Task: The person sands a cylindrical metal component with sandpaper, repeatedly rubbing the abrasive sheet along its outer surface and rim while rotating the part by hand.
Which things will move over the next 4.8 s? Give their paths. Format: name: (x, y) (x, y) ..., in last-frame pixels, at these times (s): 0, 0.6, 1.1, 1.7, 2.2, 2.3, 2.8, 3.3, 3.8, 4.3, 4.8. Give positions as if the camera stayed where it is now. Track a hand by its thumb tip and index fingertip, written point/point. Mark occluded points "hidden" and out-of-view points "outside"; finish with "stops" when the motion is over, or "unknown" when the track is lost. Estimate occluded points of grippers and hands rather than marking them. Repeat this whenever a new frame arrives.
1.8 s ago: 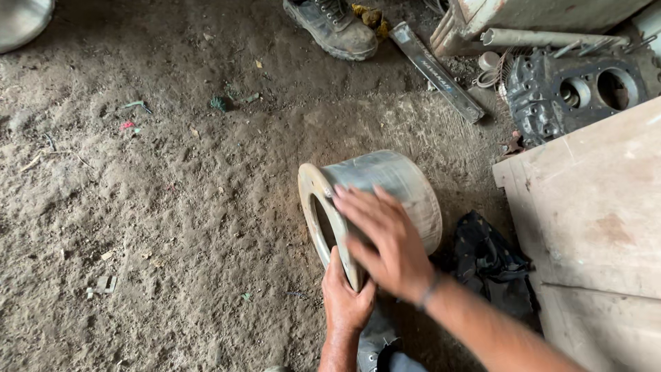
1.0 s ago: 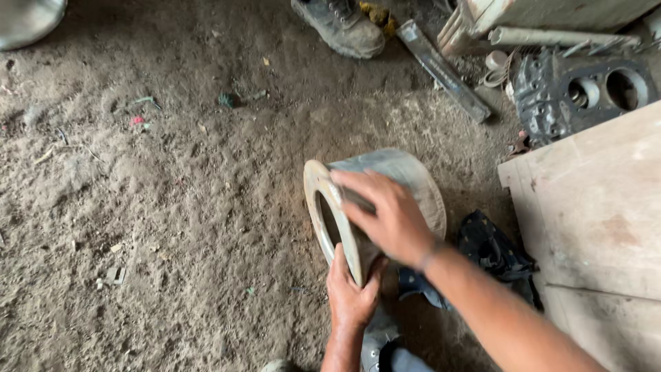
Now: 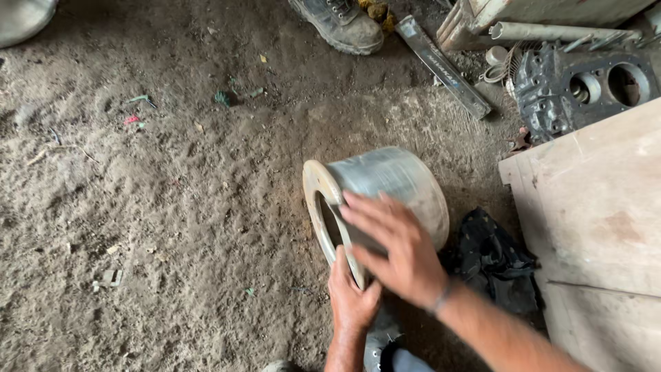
flanged metal cylinder: (377, 211) (375, 207) (373, 210) (372, 208) (368, 201) (369, 199) (370, 204) (370, 204) (370, 210) (371, 218) (375, 219)
sandpaper sheet: (364, 238) (363, 238) (351, 240) (351, 225) (351, 221) (347, 207) (352, 224) (353, 228) (346, 226) (326, 189) (338, 181)
left hand: (378, 268)/(352, 245) (375, 264)/(355, 240) (374, 264)/(352, 235) (369, 268)/(339, 234) (366, 236)/(339, 217) (370, 239)/(340, 218) (367, 256)/(349, 230) (367, 247)/(343, 224) (377, 263)/(351, 235) (382, 271)/(354, 246) (386, 274)/(356, 255)
right hand: (348, 245)/(346, 209) (345, 246)/(345, 210) (344, 260)/(339, 220) (341, 247)/(338, 208) (345, 241)/(342, 207) (339, 221)/(336, 188) (343, 247)/(340, 209) (342, 247)/(342, 209) (335, 247)/(335, 207) (320, 202)/(314, 177) (333, 188)/(330, 164)

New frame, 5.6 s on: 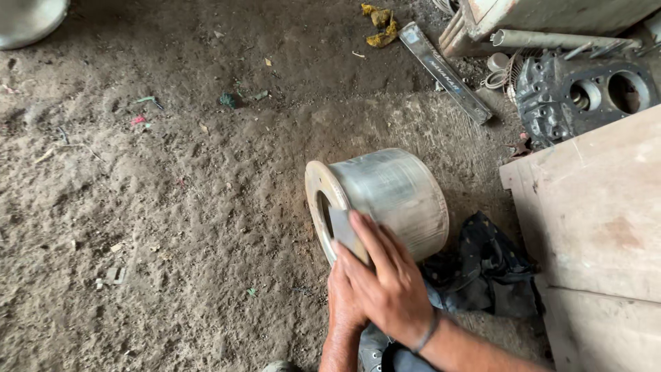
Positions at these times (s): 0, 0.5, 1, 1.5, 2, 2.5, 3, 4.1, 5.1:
flanged metal cylinder: (378, 212) (379, 216) (386, 243) (389, 232) (383, 222) stops
sandpaper sheet: (350, 237) (324, 183) (327, 201) (348, 192) (343, 181) (333, 185) (340, 183) (341, 177) (344, 218)
left hand: (380, 262)/(359, 237) (389, 268)/(362, 246) (385, 251)/(368, 251) (379, 253)/(350, 239) (378, 258)/(364, 253) (379, 257)/(363, 249) (383, 262)/(366, 248) (385, 261)/(366, 254) (374, 263)/(360, 251)
right hand: (344, 266)/(340, 236) (324, 199)/(310, 186) (320, 196)/(314, 190) (346, 189)/(336, 174) (338, 164)/(332, 162) (326, 165)/(325, 163) (330, 172)/(322, 162) (334, 177)/(322, 168) (345, 234)/(338, 207)

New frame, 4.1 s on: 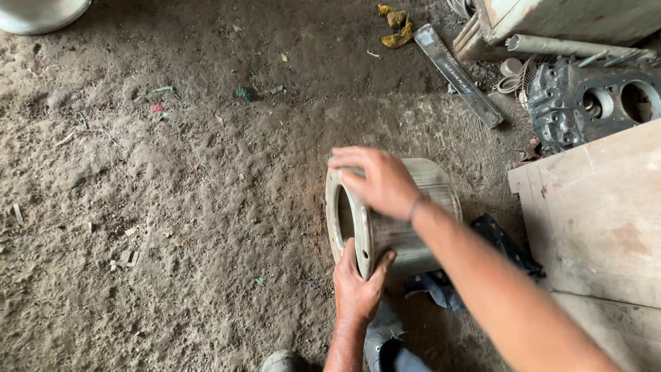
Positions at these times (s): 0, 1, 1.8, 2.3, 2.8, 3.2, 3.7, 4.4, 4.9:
flanged metal cylinder: (393, 218) (392, 220) (391, 222) (393, 233) (391, 230) stops
sandpaper sheet: (351, 174) (354, 212) (350, 177) (351, 177) (355, 198) (362, 233) (363, 228) (361, 216) (370, 243)
left hand: (392, 257)/(373, 250) (380, 259)/(367, 247) (384, 261)/(369, 252) (390, 279)/(366, 263) (383, 277)/(360, 254) (379, 279)/(361, 260) (381, 282)/(360, 258) (385, 275)/(366, 260) (378, 277)/(357, 255)
right hand: (344, 173)/(333, 164) (355, 228)/(349, 201) (341, 170)/(335, 164) (339, 175)/(336, 171) (343, 193)/(338, 177) (357, 238)/(359, 213) (358, 249)/(360, 223) (352, 217)/(352, 198) (362, 245)/(366, 222)

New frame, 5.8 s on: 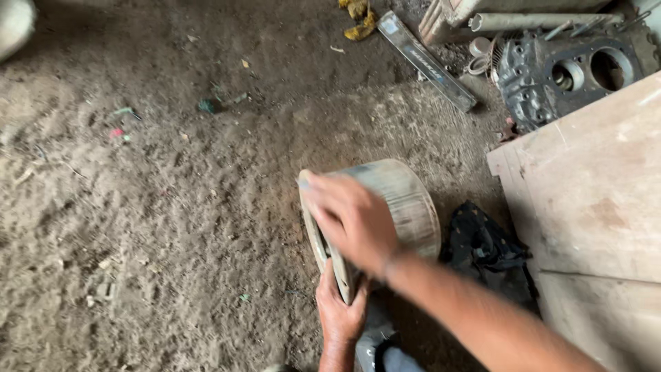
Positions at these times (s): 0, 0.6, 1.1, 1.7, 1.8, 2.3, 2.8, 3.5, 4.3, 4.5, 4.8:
flanged metal cylinder: (371, 225) (366, 221) (348, 193) (363, 227) (361, 247) (370, 276) (365, 275) (372, 263) (369, 264) (368, 261) (366, 258)
sandpaper sheet: (318, 202) (312, 190) (308, 179) (310, 222) (312, 252) (330, 256) (330, 249) (338, 240) (345, 231) (348, 238) (372, 271)
left hand: (368, 279)/(347, 258) (363, 258)/(347, 246) (349, 224)/(324, 214) (340, 265)/(309, 238) (337, 277)/(318, 252) (340, 276)/(337, 262) (318, 275)/(329, 263) (322, 250)/(338, 249) (317, 239)/(330, 254) (315, 235)/(326, 239) (337, 224)/(319, 232)
right hand: (313, 207)/(307, 195) (309, 181)/(300, 163) (311, 194)/(299, 159) (317, 258)/(313, 214) (321, 287)/(315, 242) (328, 266)/(321, 232) (328, 239)/(319, 221) (316, 206)/(317, 207) (339, 209)/(340, 196) (343, 221)/(345, 200) (370, 254)/(365, 223)

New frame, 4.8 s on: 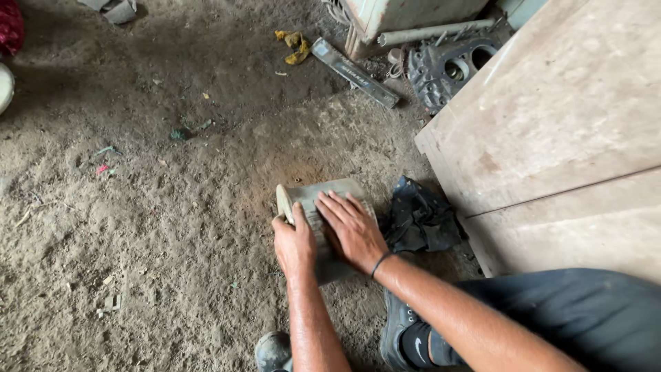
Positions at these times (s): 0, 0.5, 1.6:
flanged metal cylinder: (328, 230) (327, 234) (322, 212)
sandpaper sheet: (333, 237) (350, 242) (352, 215)
left hand: (297, 204)/(286, 219) (297, 216)/(284, 224) (290, 176)/(276, 184)
right hand: (329, 223)/(320, 199) (343, 227)/(346, 200) (342, 204)/(349, 175)

